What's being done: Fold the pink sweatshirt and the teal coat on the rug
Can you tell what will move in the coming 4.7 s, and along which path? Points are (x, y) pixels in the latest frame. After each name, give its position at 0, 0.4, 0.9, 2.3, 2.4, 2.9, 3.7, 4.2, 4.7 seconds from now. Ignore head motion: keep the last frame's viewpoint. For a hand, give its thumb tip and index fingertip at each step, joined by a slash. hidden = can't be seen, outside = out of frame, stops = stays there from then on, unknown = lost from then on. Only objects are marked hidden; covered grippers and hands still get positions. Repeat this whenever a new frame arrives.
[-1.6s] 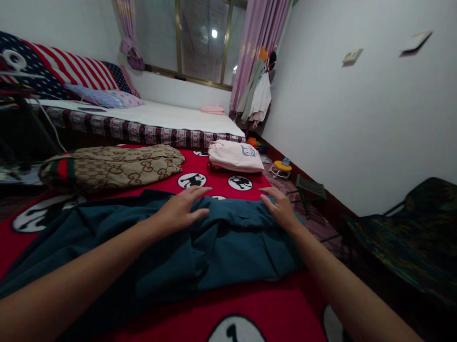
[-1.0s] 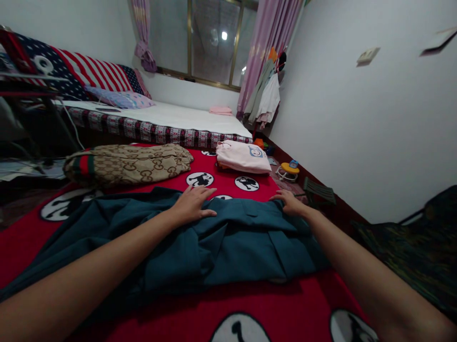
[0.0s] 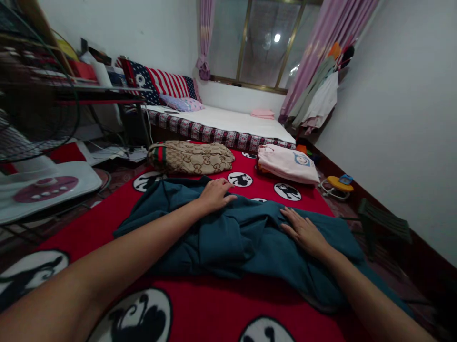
teal coat: (239, 237) (233, 235) (230, 234) (241, 236) (242, 236) (242, 235) (237, 235) (241, 235) (239, 230)
left hand: (234, 196)/(232, 188) (196, 194)/(202, 194) (192, 206)/(196, 197) (186, 223)/(196, 211) (191, 219)/(195, 211) (202, 215)/(207, 214) (218, 184)/(214, 188) (239, 222)/(246, 205) (196, 195)/(202, 187)
right hand: (283, 225)/(280, 212) (272, 235)/(247, 217) (259, 229)/(254, 232) (346, 280)/(333, 273) (330, 303)/(316, 269) (351, 239)/(339, 222) (317, 222)/(314, 215) (273, 224)/(267, 207) (282, 219)/(283, 208)

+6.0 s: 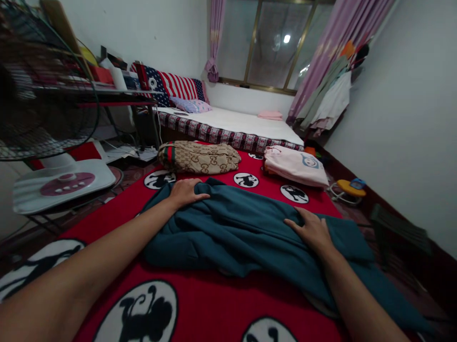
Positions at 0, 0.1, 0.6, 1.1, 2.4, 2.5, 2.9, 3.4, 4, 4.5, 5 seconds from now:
teal coat: (250, 230) (250, 230) (248, 232) (248, 230) (242, 231) (240, 230) (248, 231) (238, 228) (239, 227) (233, 228) (191, 221)
left hand: (210, 196)/(202, 184) (210, 196)/(201, 184) (212, 201)/(213, 194) (208, 252)/(204, 253) (185, 235)/(174, 240) (197, 231)/(183, 234) (234, 277)/(223, 273) (243, 234)/(250, 219) (267, 247)/(272, 225) (258, 211)/(258, 189) unknown
right hand: (286, 218)/(294, 207) (286, 217)/(292, 208) (311, 244)/(309, 231) (287, 252)/(284, 255) (332, 281)/(324, 277) (334, 266)/(330, 278) (310, 253)/(318, 250) (326, 247)/(331, 230) (328, 238)/(356, 231) (306, 214)/(308, 218) (188, 137)/(186, 142)

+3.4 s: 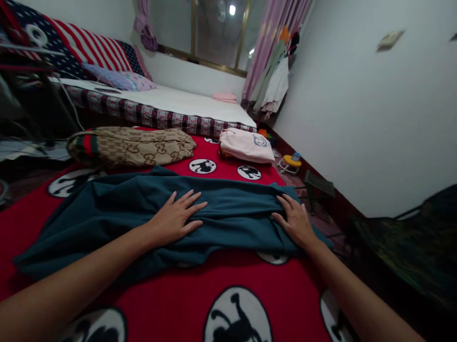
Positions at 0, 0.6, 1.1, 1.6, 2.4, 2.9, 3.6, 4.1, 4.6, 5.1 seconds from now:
teal coat: (196, 217) (200, 215) (189, 218) (113, 228) (195, 207) (200, 209) (204, 212) (204, 208) (201, 211) (208, 211)
left hand: (202, 222)/(207, 204) (226, 226)/(230, 205) (209, 196)/(209, 174) unknown
right hand: (273, 212)/(276, 197) (275, 204)/(293, 194) (255, 188)/(257, 192) (73, 110)/(80, 121) (226, 178)/(232, 171) (229, 224)/(228, 204) (223, 193)/(223, 195) (225, 183)/(224, 190) (210, 212)/(208, 185) (202, 242)/(178, 232)

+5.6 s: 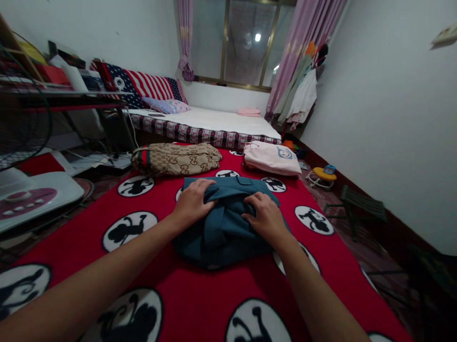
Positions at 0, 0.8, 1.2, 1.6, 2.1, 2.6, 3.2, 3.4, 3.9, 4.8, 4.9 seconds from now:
teal coat: (230, 219) (229, 218) (226, 217) (226, 224) (229, 223) (235, 203) (227, 201) (226, 200) (231, 203) stops
left hand: (215, 200)/(217, 185) (205, 203)/(216, 193) (209, 184)/(211, 185) (202, 257)/(194, 264) (205, 219)/(197, 194) (212, 184)/(217, 179) (231, 209)/(235, 206) (229, 209)/(233, 207) (228, 207)/(232, 208) (210, 185)/(209, 182) (206, 180)/(206, 176)
right hand: (245, 215)/(243, 203) (246, 200)/(243, 197) (250, 195)/(247, 191) (267, 220)/(263, 223) (264, 209)/(270, 198) (267, 206)/(276, 199) (251, 196)/(248, 190) (222, 191)/(223, 184) (221, 190)/(219, 189) (239, 163)/(236, 163) (229, 170)/(226, 169)

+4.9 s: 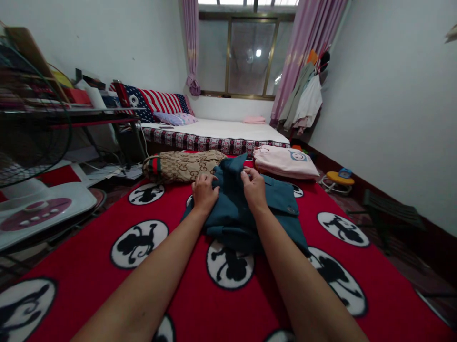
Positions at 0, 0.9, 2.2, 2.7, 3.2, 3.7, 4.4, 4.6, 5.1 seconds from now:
left hand: (217, 186)/(217, 182) (234, 195)/(234, 189) (234, 196)/(233, 191) (234, 196)/(233, 191) (237, 215)/(242, 201) (207, 197)/(222, 199) (213, 188)/(227, 186) (212, 202)/(224, 202) (216, 223)/(223, 213)
right hand: (242, 174)/(239, 174) (273, 199)/(272, 192) (303, 245)/(292, 240) (225, 236)/(221, 221) (234, 210)/(235, 213) (230, 219)/(222, 213) (222, 212)/(218, 203) (210, 233)/(206, 212) (279, 240)/(269, 234)

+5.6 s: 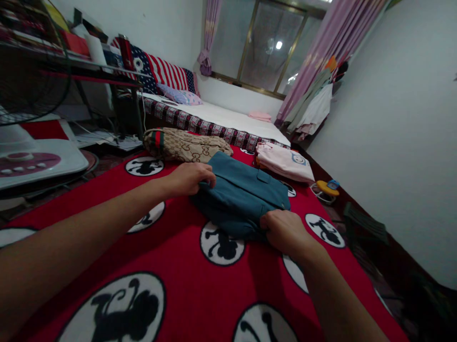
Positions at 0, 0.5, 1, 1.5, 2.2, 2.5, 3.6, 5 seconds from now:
left hand: (196, 184)/(212, 190) (180, 183)/(191, 185) (187, 191)/(198, 198) (244, 206)/(244, 190) (247, 207)/(246, 192) (227, 185)/(224, 177) (204, 174)/(210, 169) (222, 176)/(217, 167)
right hand: (275, 230)/(265, 232) (276, 220)/(269, 215) (259, 218)/(258, 220) (282, 239)/(278, 228) (266, 200)/(261, 196) (239, 197)/(239, 188) (243, 198)/(235, 186) (259, 191)/(256, 188)

